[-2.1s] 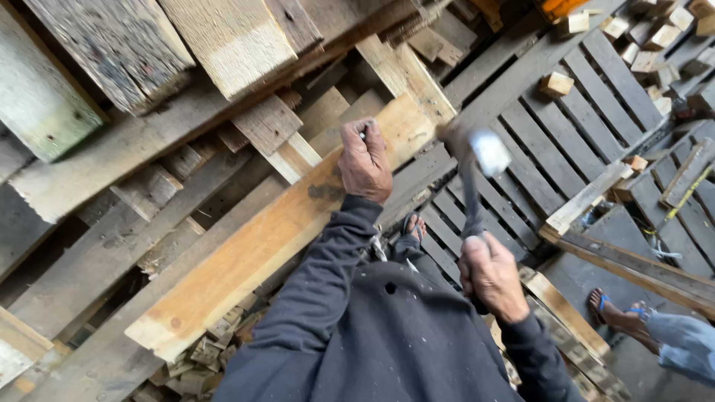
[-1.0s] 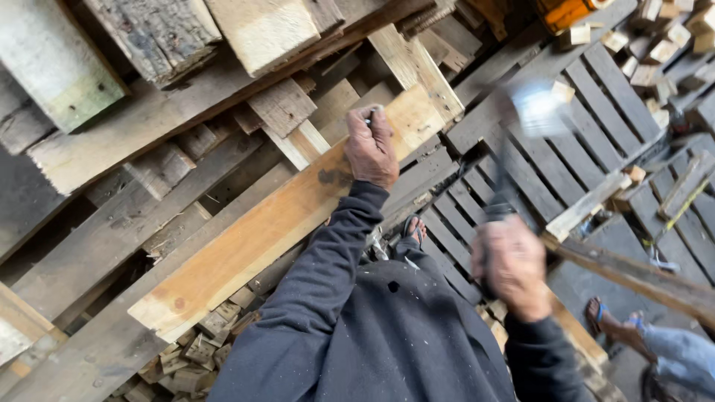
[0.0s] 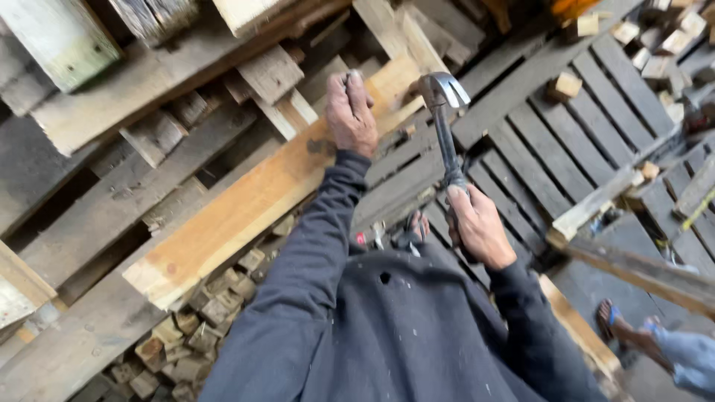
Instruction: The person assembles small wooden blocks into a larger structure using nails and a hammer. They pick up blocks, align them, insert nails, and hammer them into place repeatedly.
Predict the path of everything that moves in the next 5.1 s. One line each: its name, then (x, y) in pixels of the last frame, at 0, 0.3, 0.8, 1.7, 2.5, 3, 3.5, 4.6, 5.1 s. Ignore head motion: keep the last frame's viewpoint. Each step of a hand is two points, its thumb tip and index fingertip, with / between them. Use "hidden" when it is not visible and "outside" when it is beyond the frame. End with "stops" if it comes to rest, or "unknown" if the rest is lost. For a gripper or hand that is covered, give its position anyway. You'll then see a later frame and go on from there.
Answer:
claw hammer: (444, 132) (437, 138) (440, 154) (471, 109) (636, 167) (634, 154) (632, 142) (432, 179) (307, 164)
small bunch of nails: (346, 82) (355, 83) (366, 94) (333, 66) (323, 70) (320, 72) (321, 67) hidden hidden
left hand: (351, 77)/(358, 85) (362, 73)/(364, 82) (384, 84)/(380, 74) (336, 68)/(340, 52) (324, 64)/(327, 55) (325, 61)/(328, 57) (323, 55)/(327, 52) (214, 237)/(219, 225) (210, 232)/(170, 220)
right hand: (450, 194)/(447, 204) (439, 190)/(438, 200) (437, 204)/(435, 213) (470, 151)/(461, 165) (694, 179)/(648, 174) (673, 192)/(636, 190) (627, 173)/(587, 161) (448, 234)/(446, 237) (354, 204)/(363, 175)

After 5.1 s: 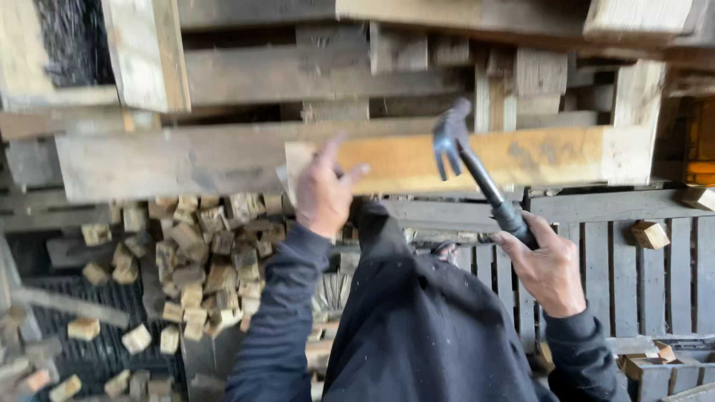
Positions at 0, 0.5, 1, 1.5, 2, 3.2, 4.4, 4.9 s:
claw hammer: (477, 173) hidden hidden hidden hidden hidden hidden (620, 15)
light orange wooden plank: (464, 161) (461, 167) (470, 167) (477, 166) (477, 168) stops
left hand: (363, 170)/(342, 138) (408, 192)/(399, 152) (440, 211)/(431, 133) (430, 197)/(434, 131) (431, 200)/(432, 136) (462, 191)/(449, 136) (465, 161)/(468, 164) (457, 150)/(452, 151)
right hand: (499, 236)/(519, 217) (615, 56)/(641, 42) (461, 226)/(484, 190) (452, 186)/(461, 143) (447, 184)/(466, 135) (449, 211)/(481, 166) (612, 56)/(655, 34) (608, 95)/(616, 84)

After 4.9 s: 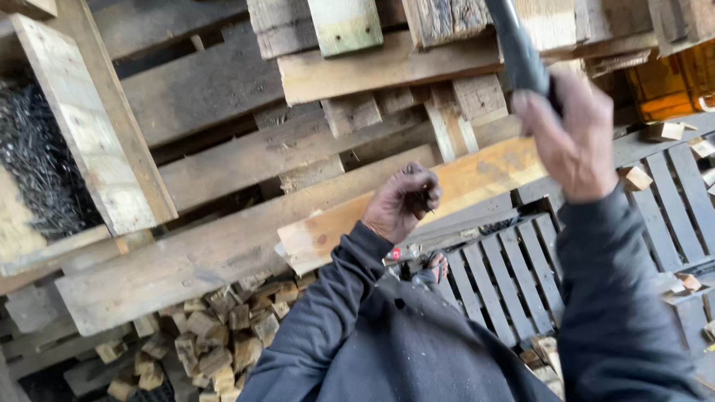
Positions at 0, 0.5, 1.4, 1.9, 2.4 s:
claw hammer: (512, 39) (492, 240) (526, 275) (548, 260) (508, 241)
small bunch of nails: (426, 195) (417, 195) (444, 209) (433, 187) (414, 163)
left hand: (422, 176)/(418, 178) (420, 189)/(418, 186) (455, 210)/(457, 200) (444, 184)/(448, 174) (419, 159)/(417, 151)
right hand: (526, 103)/(531, 90) (480, 301)/(483, 293) (502, 328)/(496, 317) (532, 333)/(518, 321) (522, 297)/(514, 300)

